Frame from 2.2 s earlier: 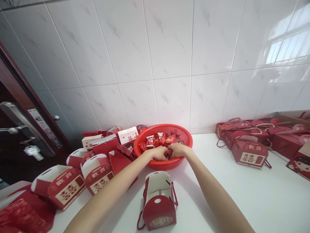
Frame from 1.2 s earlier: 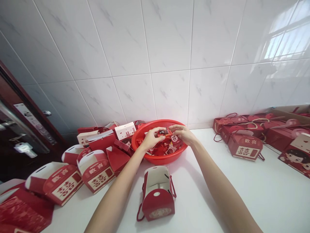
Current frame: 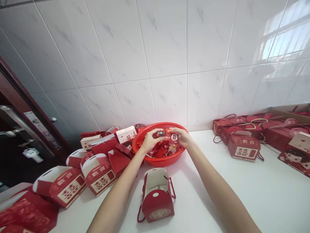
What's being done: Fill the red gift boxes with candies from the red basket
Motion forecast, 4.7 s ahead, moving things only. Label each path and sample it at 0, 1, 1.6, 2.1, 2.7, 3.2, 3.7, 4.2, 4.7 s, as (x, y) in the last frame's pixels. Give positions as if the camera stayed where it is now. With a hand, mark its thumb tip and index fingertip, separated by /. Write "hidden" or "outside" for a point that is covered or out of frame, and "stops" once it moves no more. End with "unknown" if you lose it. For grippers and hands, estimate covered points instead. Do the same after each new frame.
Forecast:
handful of red wrapped candies: (168, 135) (167, 138) (166, 140) (171, 137) (168, 136) (171, 133) (174, 132) stops
left hand: (165, 137)/(164, 130) (167, 140)/(166, 131) (168, 139)/(168, 132) (152, 154)/(152, 153) (163, 141)/(161, 132) (165, 130)/(167, 126) (153, 148)/(153, 143) (162, 141)/(166, 137) (167, 140)/(164, 137)
right hand: (170, 130)/(171, 128) (165, 135)/(166, 132) (162, 134)/(164, 136) (168, 129)/(170, 130) (170, 131)/(170, 130) (170, 130)/(171, 128) (174, 127)/(178, 129) stops

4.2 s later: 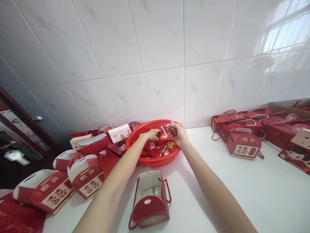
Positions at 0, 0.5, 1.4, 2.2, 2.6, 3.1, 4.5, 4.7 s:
handful of red wrapped candies: (170, 131) (169, 131) (172, 129) stops
left hand: (158, 140)/(162, 135) (163, 139)/(160, 135) (158, 143)/(165, 141) (163, 139)/(161, 144) (167, 142)/(172, 140) (157, 130)/(159, 134) (148, 145)/(146, 147) (151, 140)/(155, 139)
right hand: (171, 126)/(173, 127) (171, 125)/(174, 126) (172, 126)/(176, 124) (175, 126)/(180, 125) stops

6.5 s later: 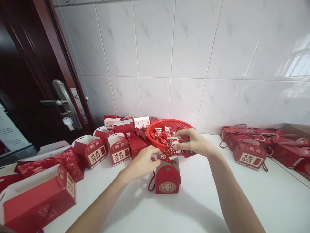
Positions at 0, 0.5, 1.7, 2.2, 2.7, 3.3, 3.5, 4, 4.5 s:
red gift box with round gold emblem: (168, 177) (173, 177) (176, 188) (175, 183) (178, 173) (176, 172) (176, 173) (176, 172) (174, 172)
handful of red wrapped candies: (176, 148) (177, 158) (176, 177) (176, 177) (176, 177) hidden hidden hidden hidden
left hand: (160, 159)/(162, 160) (175, 174)/(171, 158) (175, 198)/(172, 167) (176, 192)/(171, 161) (180, 179)/(172, 152) (182, 166)/(180, 154) (178, 172)/(178, 151) (170, 164)/(172, 160) (169, 163)/(172, 160)
right hand: (174, 148)/(171, 142) (176, 154)/(174, 150) (163, 164)/(165, 161) (172, 159)/(166, 161) (187, 173)/(183, 164) (184, 176)/(179, 157) (185, 178)/(181, 160) (188, 160)/(184, 153) (184, 165)/(180, 162)

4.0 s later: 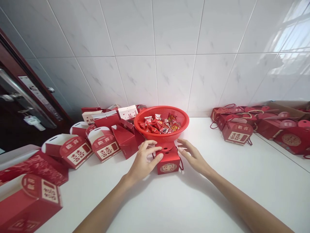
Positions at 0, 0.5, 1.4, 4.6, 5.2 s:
red gift box with round gold emblem: (168, 160) (166, 160) (182, 155) hidden (261, 130)
red gift box with slotted lid and cord handles: (30, 205) (30, 205) (30, 205) hidden (162, 166)
left hand: (161, 153)/(163, 149) (160, 152)/(163, 148) (173, 132)/(178, 125) unknown
right hand: (179, 147)/(175, 140) (175, 153)/(172, 150) (185, 136)/(186, 133) (172, 189)/(161, 185) (161, 165)/(159, 157)

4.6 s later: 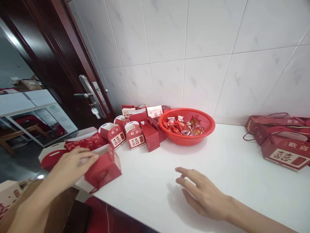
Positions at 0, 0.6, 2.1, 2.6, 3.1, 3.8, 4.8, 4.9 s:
red gift box with slotted lid and cord handles: hidden (181, 164) (184, 155) stops
bunch of red and white candy packets: hidden hidden (181, 119) (191, 114) (187, 111) (187, 117) (194, 111) (195, 111)
right hand: (188, 188)/(178, 182) (180, 162)/(179, 155) (192, 153)/(194, 157) (191, 151)/(194, 156) (193, 115)/(197, 111) (195, 111)/(195, 116) (195, 111)/(197, 113) (196, 111)/(199, 113)

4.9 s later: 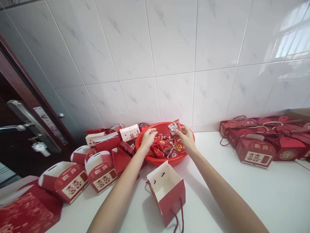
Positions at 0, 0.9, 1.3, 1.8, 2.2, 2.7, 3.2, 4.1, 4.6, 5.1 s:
bunch of red and white candy packets: (174, 127) (179, 126) (179, 126) (177, 129) (180, 128) (179, 128) (179, 130) (178, 130) (179, 130) (173, 144)
small red and orange wrapped candy: hidden hidden hidden hidden hidden hidden hidden (166, 140) (164, 191) (164, 191)
right hand: (175, 128)/(178, 129) (180, 128)/(183, 128) (180, 127)/(182, 127) (177, 125)/(178, 128) (177, 127)/(181, 127) (177, 128)/(180, 127) (176, 130)/(179, 128) (176, 130)/(179, 128) (177, 130)/(180, 128) (170, 156)/(170, 142)

